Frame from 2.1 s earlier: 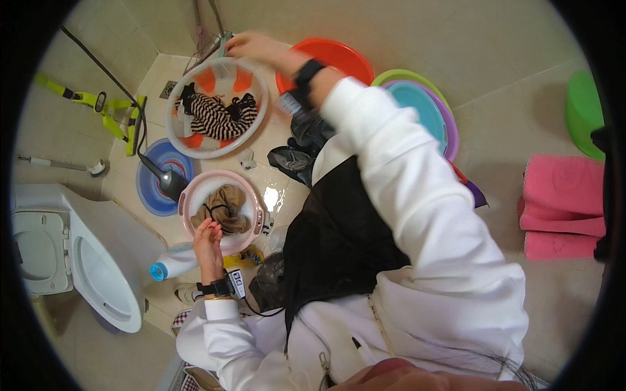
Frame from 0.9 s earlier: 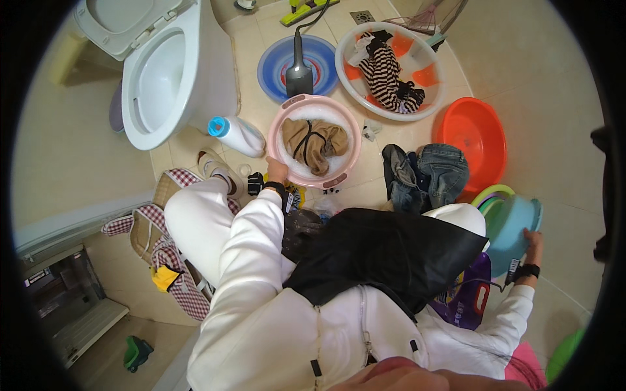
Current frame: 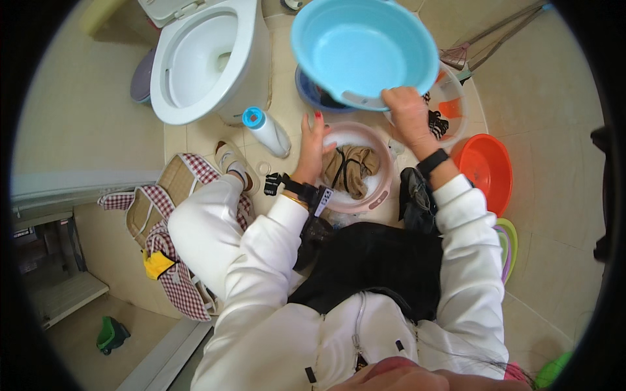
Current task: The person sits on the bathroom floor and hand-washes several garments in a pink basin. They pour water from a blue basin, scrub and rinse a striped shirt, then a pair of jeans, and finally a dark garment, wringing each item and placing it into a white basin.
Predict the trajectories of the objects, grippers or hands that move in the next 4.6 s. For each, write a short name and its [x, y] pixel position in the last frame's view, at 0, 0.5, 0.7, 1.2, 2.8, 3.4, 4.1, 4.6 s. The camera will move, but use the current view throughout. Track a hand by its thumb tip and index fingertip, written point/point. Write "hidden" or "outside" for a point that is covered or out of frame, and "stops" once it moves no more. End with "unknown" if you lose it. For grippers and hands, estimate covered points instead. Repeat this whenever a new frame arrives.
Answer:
light blue plastic basin: [363, 51] [306, 36] [309, 32] [291, 27] [290, 92] [306, 107] stops
dark blue printed basin: [318, 94] [318, 94] [318, 94] [337, 71] [343, 52] stops
pink plastic basin: [350, 167] [350, 167] [350, 167] [350, 167] [351, 170] [356, 183] stops
black handheld shower head: [337, 86] [337, 86] [337, 86] [337, 86] [337, 86] [337, 86] [347, 57] [330, 105]
left hand: [316, 122]/[314, 118] [296, 71]/[285, 64] [298, 66]/[281, 51] [287, 63]/[273, 36] [292, 124]/[264, 112] [324, 136]/[318, 133] [335, 141]/[333, 140] [337, 133]/[335, 132]
right hand: [391, 102]/[388, 98] [358, 105]/[369, 86] [335, 108]/[333, 114] [338, 103]/[336, 99] [344, 138]/[346, 136] [364, 86]/[366, 88] [341, 46]/[346, 48] [332, 92]/[331, 89]

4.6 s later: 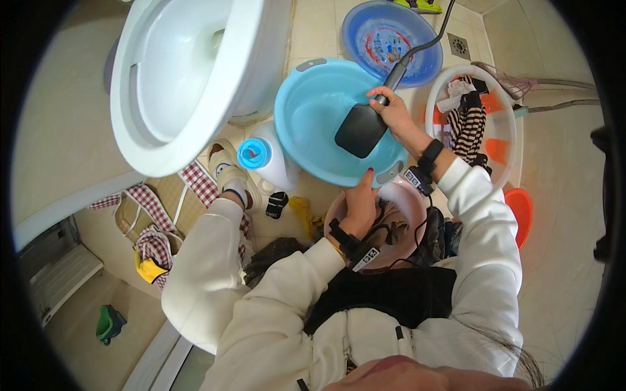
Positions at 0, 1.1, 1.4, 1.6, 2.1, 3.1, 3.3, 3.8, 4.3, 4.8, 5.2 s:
light blue plastic basin: [337, 122] [336, 112] [336, 112] [330, 111] [327, 116] [327, 122] stops
black handheld shower head: [366, 124] [353, 137] [354, 139] [346, 137] [330, 141] [328, 135] stops
white detergent bottle with blue cap: [268, 161] [244, 160] stops
tan garment with black trim: [387, 227] [387, 227] [387, 227] [387, 227] [387, 227] [378, 222] [371, 224] [380, 236] [384, 252] [377, 219] [379, 213]
left hand: [369, 169]/[365, 162] [252, 182]/[233, 180] [319, 160]/[303, 150] [303, 148]/[293, 134] [302, 158]/[296, 150] [362, 226]/[362, 195] [361, 215]/[358, 193] [366, 191]/[374, 193] [372, 214]/[380, 211] [372, 220]/[362, 198] [359, 219]/[353, 200]
right hand: [370, 102]/[369, 97] [357, 116]/[359, 98] [359, 124]/[360, 103] [352, 124]/[357, 103] [333, 132]/[338, 112] [367, 212]/[378, 199] [371, 208]/[374, 209] [373, 212]/[381, 199] [358, 236]/[365, 228] [400, 201]/[404, 198] [394, 210]/[401, 193]

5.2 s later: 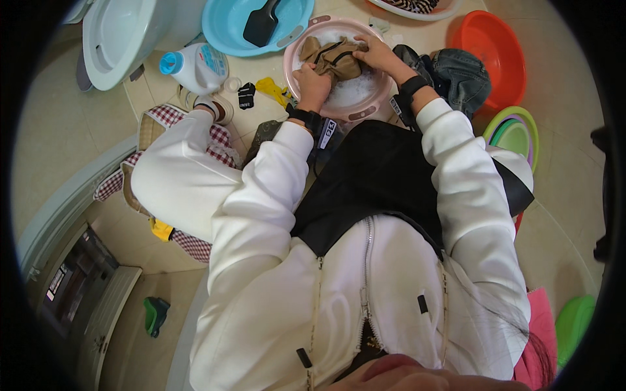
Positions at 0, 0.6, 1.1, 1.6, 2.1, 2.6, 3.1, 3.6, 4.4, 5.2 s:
tan garment with black trim: [335, 57] [335, 65] [335, 65] [329, 64] [332, 66] [333, 63] [328, 70] [336, 75] [330, 80] [327, 78]
left hand: [324, 75]/[311, 62] [343, 135]/[336, 125] [282, 140]/[283, 139] [331, 114]/[331, 106] [343, 90]/[318, 59] [316, 55]/[313, 63] [311, 68]/[321, 67] [341, 87]/[332, 84] [346, 105]/[336, 96] [348, 107]/[337, 95]
right hand: [353, 53]/[354, 38] [349, 29]/[346, 20] [351, 35]/[349, 34] [342, 50]/[350, 36] [338, 75]/[339, 63] [332, 55]/[338, 48] [305, 84]/[314, 85] [351, 60]/[358, 57] [317, 56]/[315, 56] [307, 54]/[302, 55]

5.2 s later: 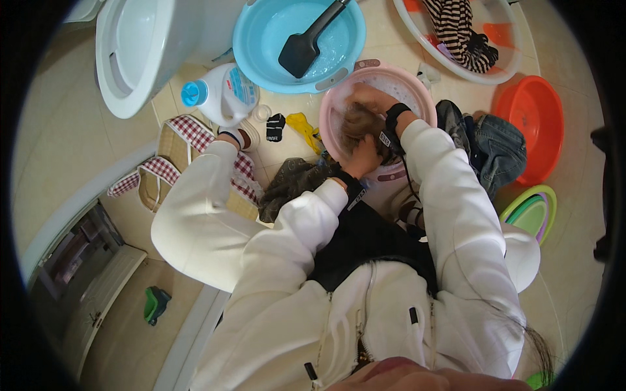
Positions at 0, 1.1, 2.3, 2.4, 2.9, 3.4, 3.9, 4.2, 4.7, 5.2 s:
tan garment with black trim: [364, 129] [371, 126] [380, 117] [379, 117] [366, 125] [378, 120] [402, 175] [394, 162] [393, 160] [396, 148]
left hand: [379, 157]/[370, 141] [344, 126]/[345, 120] [364, 112]/[368, 104] [361, 119]/[361, 109] [363, 141]/[348, 116] [386, 147]/[360, 115] [422, 218]/[436, 165] [401, 155]/[406, 127] [372, 115]/[419, 112] [367, 114]/[388, 133]
right hand: [347, 97]/[341, 95] [378, 147]/[379, 145] [397, 92]/[404, 88] [400, 101]/[411, 86] [376, 129]/[381, 112] [393, 123]/[395, 108] [418, 192]/[432, 183] [410, 169]/[428, 107] [376, 170]/[383, 112] [395, 153]/[391, 141]

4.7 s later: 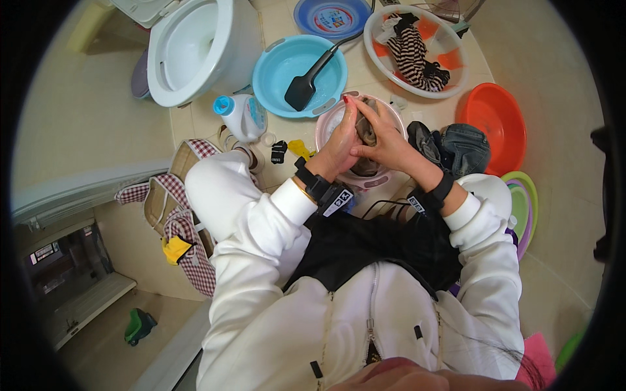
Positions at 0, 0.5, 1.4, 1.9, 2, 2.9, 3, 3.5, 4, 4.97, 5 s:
tan garment with black trim: [366, 132] [369, 132] [357, 124] [357, 123] [355, 118] [364, 131] [365, 137] [363, 131] [361, 145] [376, 130] [375, 131]
left hand: [347, 98]/[378, 100] [348, 116]/[365, 134] [362, 124]/[361, 110] [358, 119]/[360, 104] [349, 112]/[353, 102] [368, 138]/[384, 142] [375, 144]/[380, 153] [376, 159]/[367, 154] [354, 124]/[363, 125] [385, 167]/[382, 139] [386, 168]/[380, 140]
right hand: [356, 146]/[354, 98] [366, 126]/[361, 113] [374, 111]/[366, 116] [365, 111]/[355, 113] [372, 96]/[359, 101] [370, 101]/[356, 102] [365, 109]/[355, 106] [357, 114]/[371, 109] [349, 109]/[358, 107] [373, 116]/[373, 105] [373, 118]/[373, 105]

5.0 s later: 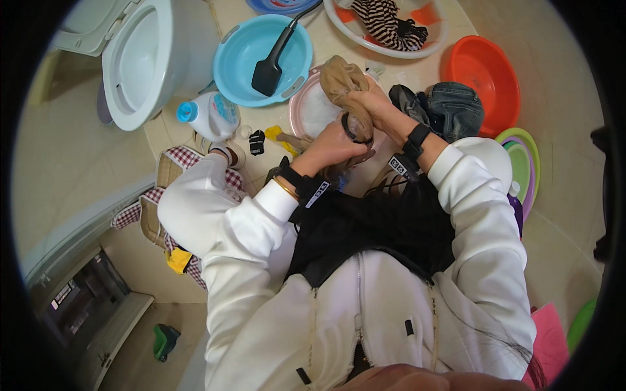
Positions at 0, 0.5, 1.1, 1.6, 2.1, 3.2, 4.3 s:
tan garment with black trim: [350, 106] [349, 103] [332, 105] [347, 108] [352, 117] [371, 32] [420, 10]
left hand: [368, 146]/[358, 115] [371, 144]/[344, 108] [329, 107]/[329, 83] [362, 123]/[362, 116] [370, 139]/[356, 137] [321, 72]/[314, 50] [301, 103]/[307, 95]
right hand: [346, 92]/[345, 77] [349, 94]/[360, 74] [368, 53]/[365, 54] [343, 64]/[336, 67] [338, 90]/[345, 89] [385, 20]/[379, 14] [407, 22]/[416, 5]

